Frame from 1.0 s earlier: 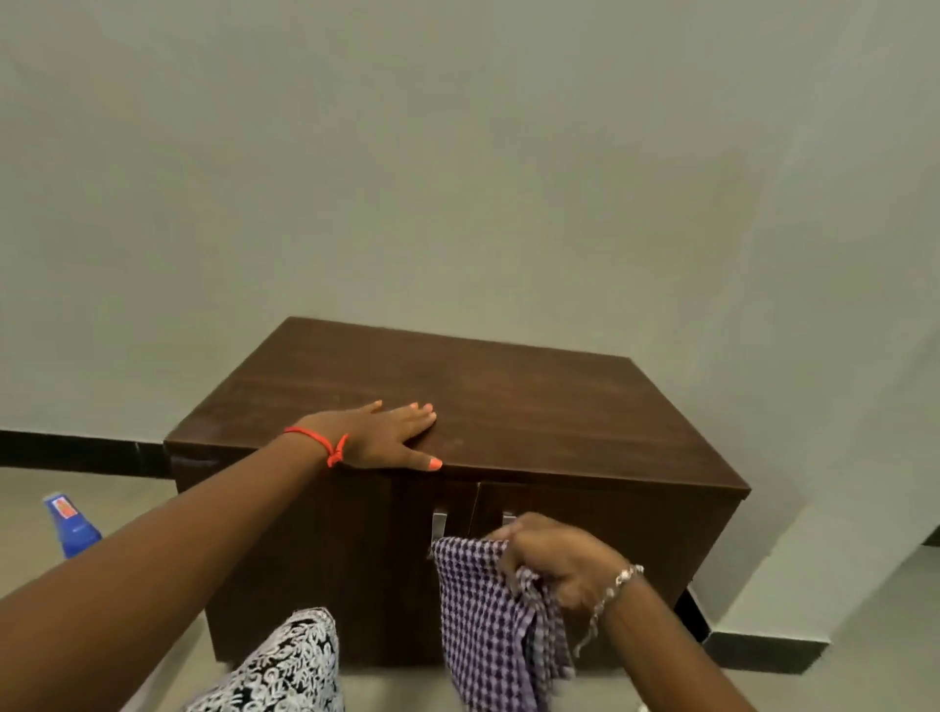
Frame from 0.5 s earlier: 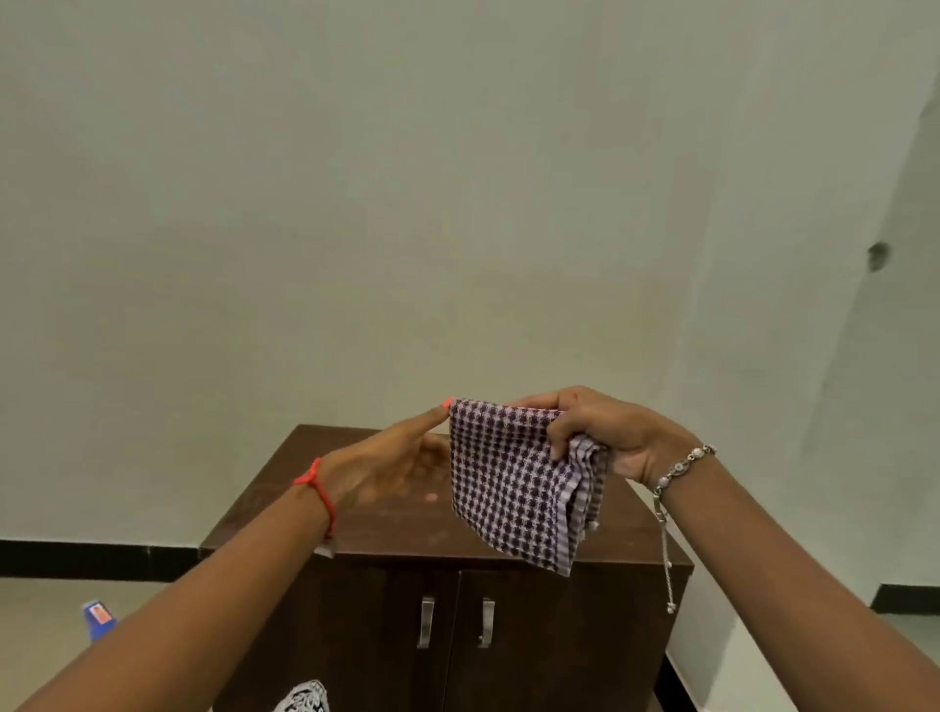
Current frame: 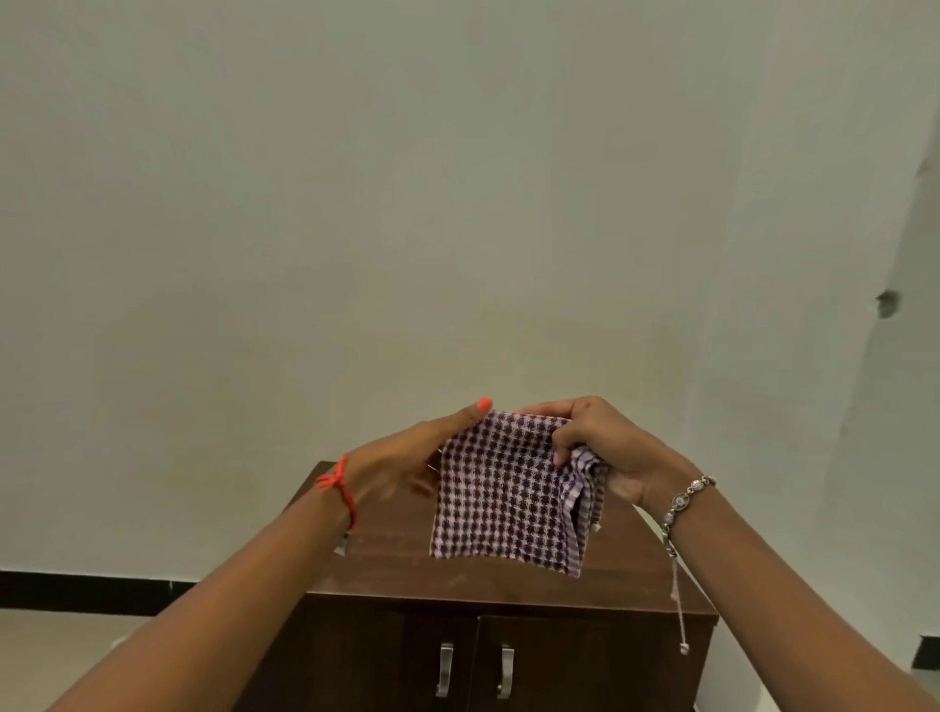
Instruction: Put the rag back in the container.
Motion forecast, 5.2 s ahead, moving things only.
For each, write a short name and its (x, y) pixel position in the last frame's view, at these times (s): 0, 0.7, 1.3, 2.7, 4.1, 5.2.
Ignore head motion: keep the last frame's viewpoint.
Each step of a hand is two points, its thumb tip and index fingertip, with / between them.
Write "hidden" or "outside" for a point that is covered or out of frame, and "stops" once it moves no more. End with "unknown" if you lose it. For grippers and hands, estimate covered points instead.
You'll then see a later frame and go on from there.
purple and white checkered rag: (513, 492) (478, 482) (503, 459) (429, 516) outside outside
left hand: (487, 401)/(486, 450) (481, 413)/(491, 434) (471, 422)/(454, 424) (393, 462)/(395, 459) outside outside
right hand: (556, 468)/(504, 435) (535, 448)/(527, 491) (533, 428)/(533, 414) (468, 485)/(463, 478) outside outside

